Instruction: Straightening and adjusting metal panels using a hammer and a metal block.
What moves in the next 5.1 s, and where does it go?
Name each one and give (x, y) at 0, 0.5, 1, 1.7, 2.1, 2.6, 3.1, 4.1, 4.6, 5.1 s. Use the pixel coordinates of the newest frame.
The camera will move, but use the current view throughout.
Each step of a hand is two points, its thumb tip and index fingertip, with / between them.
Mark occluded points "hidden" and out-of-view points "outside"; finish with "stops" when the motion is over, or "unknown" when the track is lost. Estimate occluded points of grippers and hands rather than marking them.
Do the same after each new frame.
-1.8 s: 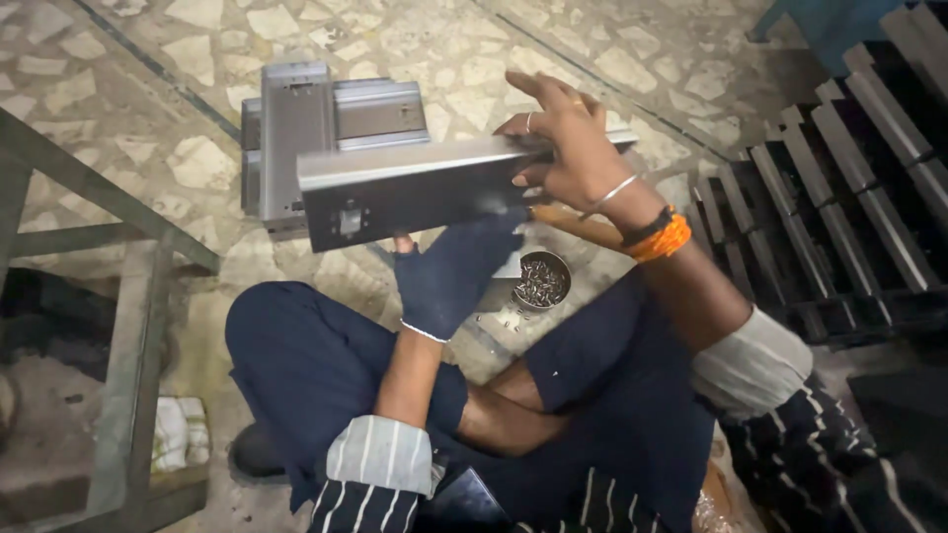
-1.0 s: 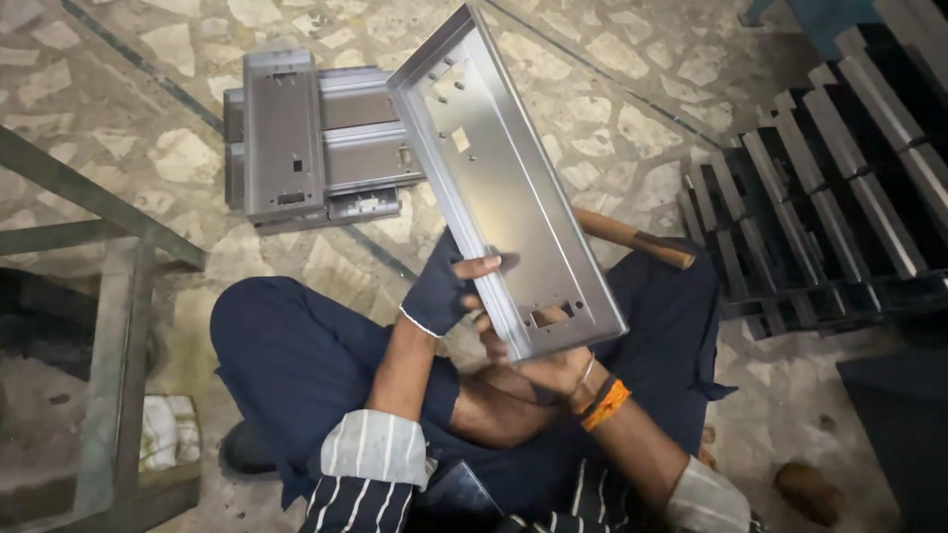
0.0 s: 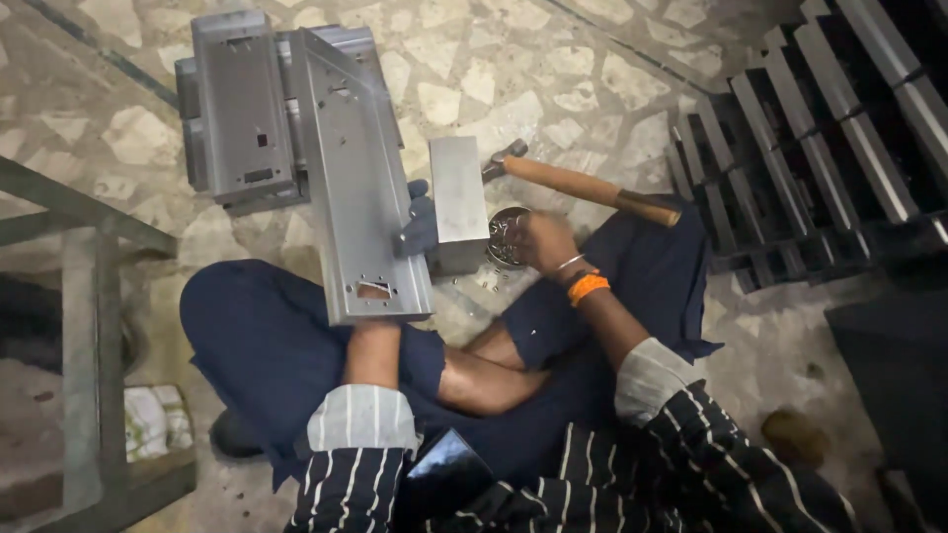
handful of small rivets: hidden hidden hidden hidden hidden hidden (473, 242) (493, 244) stops
left hand: (405, 221)/(400, 180) (323, 253)/(331, 221) (302, 249)/(318, 222) (279, 248)/(306, 225) (270, 253)/(301, 230) (295, 316)/(329, 294) (315, 340)/(352, 322) (370, 207)/(408, 198) (366, 208)/(403, 200) (323, 236)/(361, 226)
right hand: (515, 246)/(519, 237) (510, 259)/(505, 214) (512, 240)/(509, 216) (505, 245)/(511, 241) (524, 237)/(521, 228) (452, 248)/(437, 232) (447, 234)/(438, 207) (459, 241)/(467, 234) (474, 233)/(467, 224) (472, 235)/(474, 216)

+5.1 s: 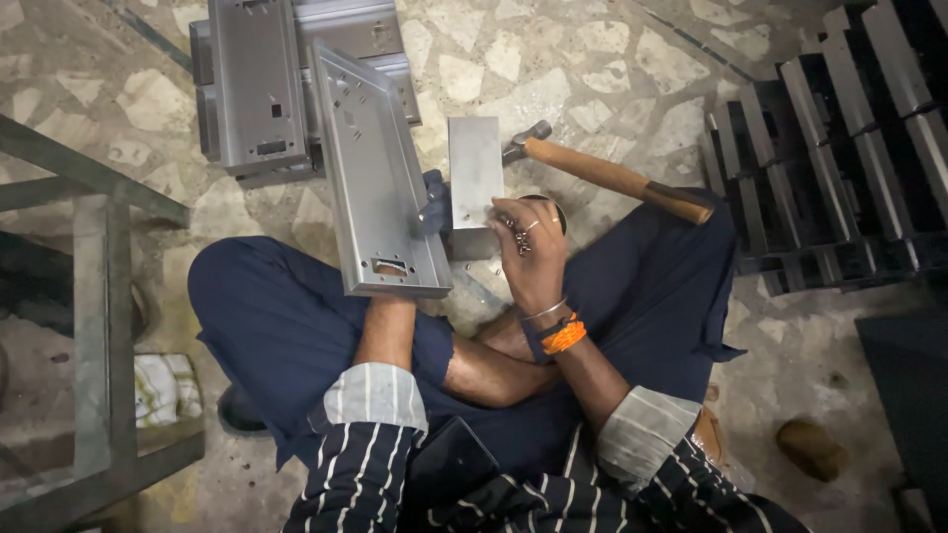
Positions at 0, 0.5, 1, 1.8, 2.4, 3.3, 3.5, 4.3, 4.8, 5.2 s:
grey metal panel with cutouts: (376, 169) (384, 166) (405, 125) (471, 122) (456, 129) (450, 133) stops
left hand: (342, 211)/(380, 203) (368, 163)/(408, 158) (367, 138)/(404, 135) (450, 123)/(436, 86) (442, 150)/(430, 114) stops
right hand: (494, 222)/(497, 203) (500, 232)/(501, 219) (451, 303)/(462, 274) (525, 246)/(519, 253) (506, 259)/(497, 264) (500, 258)/(493, 265) (500, 259)/(493, 266) (500, 260)/(494, 258) (505, 261)/(499, 264) (505, 260)/(501, 264)

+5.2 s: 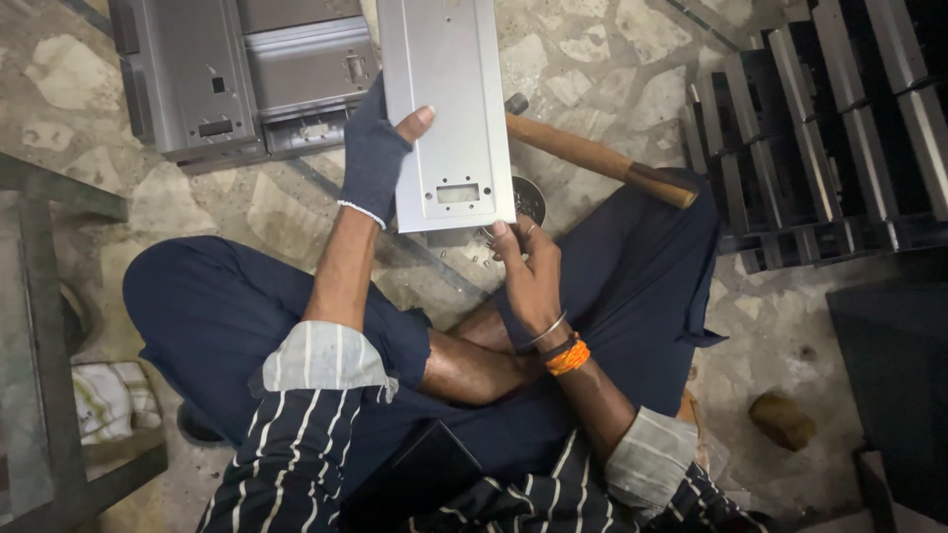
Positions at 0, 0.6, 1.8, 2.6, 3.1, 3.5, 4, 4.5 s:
grey metal panel with cutouts: (444, 95) (448, 92) (451, 74) (449, 71) (451, 69) (449, 68) (449, 76) (448, 68)
wooden-handled hammer: (590, 155) (590, 155) (606, 72) (534, 249) (548, 233) (721, 176) (867, 154) (613, 202)
right hand: (498, 224)/(493, 230) (501, 223)/(495, 228) (581, 82)/(590, 86) (511, 261)/(531, 230) (520, 247)/(537, 234) (725, 225)/(684, 218) (796, 104)/(757, 117) (567, 207)/(590, 190)

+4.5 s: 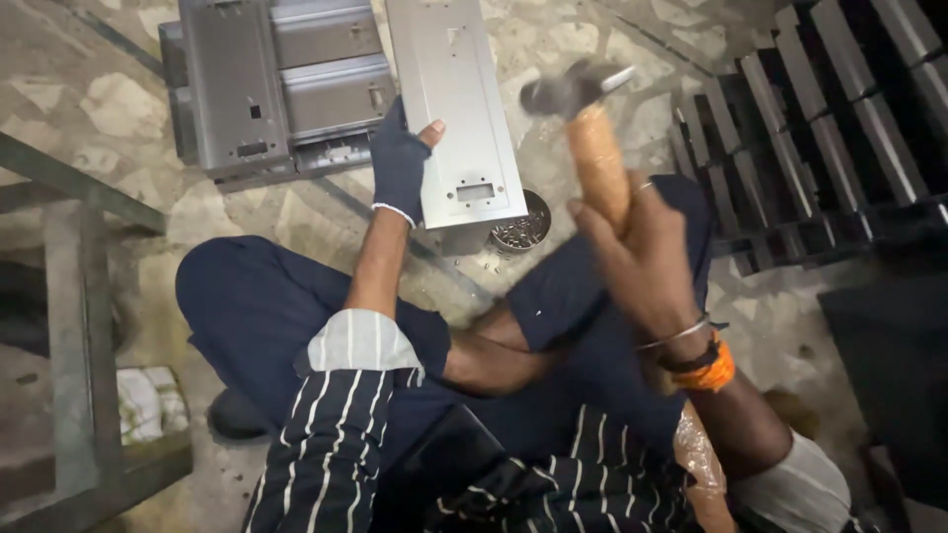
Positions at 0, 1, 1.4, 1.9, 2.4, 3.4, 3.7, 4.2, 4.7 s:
wooden-handled hammer: (610, 200) (544, 245) (543, 251) (545, 255) (541, 259) (692, 157) (558, 198) (539, 221) (534, 236)
right hand: (569, 207)/(589, 191) (522, 261)/(543, 235) (522, 269)/(544, 250) (525, 272)/(549, 256) (522, 275)/(548, 264) (637, 169)/(637, 152) (531, 217)/(572, 207) (526, 238)/(554, 232) (525, 258)/(551, 245)

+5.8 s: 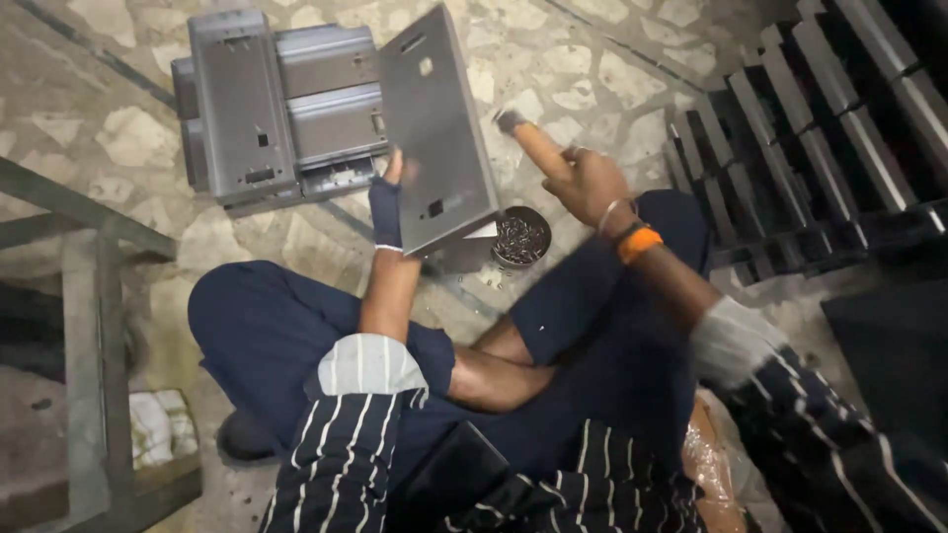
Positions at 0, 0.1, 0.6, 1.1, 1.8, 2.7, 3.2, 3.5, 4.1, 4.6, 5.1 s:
grey metal panel with cutouts: (437, 130) (411, 132) (341, 142) (345, 142) (335, 149) (335, 178) (336, 172) (334, 182) (337, 171) (346, 175) (360, 150)
wooden-handled hammer: (570, 178) (578, 193) (551, 194) stops
rectangular steel block: (468, 252) (468, 252) (468, 252) (468, 252) (468, 252) (468, 252) (468, 252) (468, 252) (434, 205) (445, 208) (439, 211)
left hand: (403, 155)/(414, 149) (376, 163)/(399, 147) (362, 169)/(391, 155) (332, 204)/(361, 193) (349, 196)/(377, 190) (371, 201)/(391, 198) (368, 192)/(391, 188) (367, 197)/(392, 192) (358, 193)/(388, 191) (348, 199)/(394, 200) (332, 177)/(392, 185)
right hand: (546, 182)/(558, 168) (550, 195)/(556, 168) (501, 250)/(506, 222) (512, 238)/(517, 233) (501, 230)/(497, 223) (442, 230)/(434, 221) (449, 228)/(452, 202) (462, 240)/(453, 229) (414, 274)/(459, 210) (428, 261)/(476, 211) (468, 274)/(490, 231)

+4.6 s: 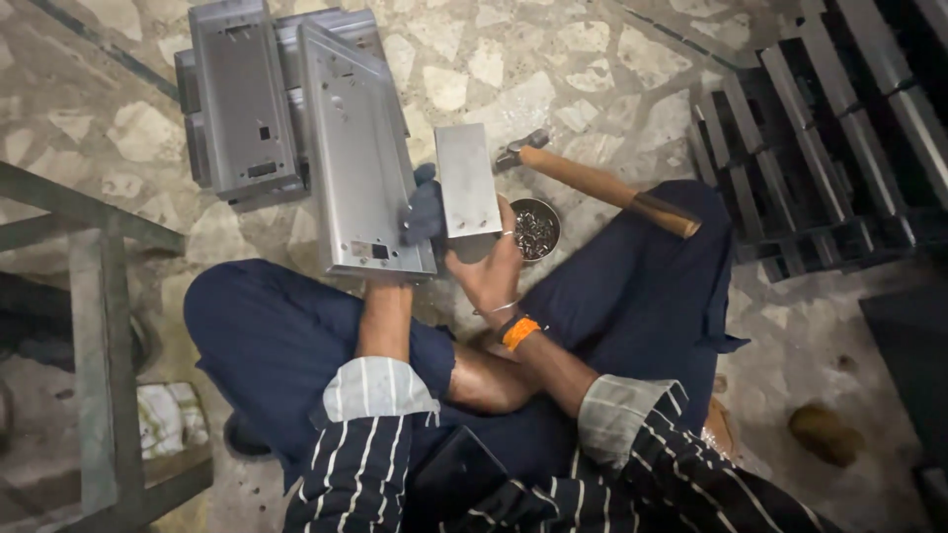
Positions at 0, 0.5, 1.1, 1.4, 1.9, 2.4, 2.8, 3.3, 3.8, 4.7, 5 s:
grey metal panel with cutouts: (364, 152) (378, 126) (443, 127) (442, 129) (442, 130) (446, 132) (446, 133) (450, 129) (445, 135) stops
wooden-handled hammer: (600, 185) (600, 185) (600, 185) (600, 185) (600, 185) (600, 185) (600, 185) (591, 182) (589, 175) (554, 236) (695, 195)
left hand: (367, 178)/(414, 180) (350, 155)/(412, 164) (433, 159)/(414, 129) (435, 160)/(415, 130) (434, 160)/(412, 127) (440, 162)/(418, 127) (439, 163)/(418, 129) (444, 162)/(426, 131) (442, 165)/(424, 138) (441, 156)/(424, 132) (440, 157)/(422, 132)
right hand: (449, 244)/(499, 192) (491, 259)/(515, 215) (505, 251)/(512, 228) (504, 251)/(509, 227) (503, 251)/(507, 227) (503, 253)/(507, 230) (509, 246)/(513, 228) (562, 187)/(563, 153) (573, 186)/(584, 174) (542, 247)/(554, 232) (622, 205)/(633, 183)

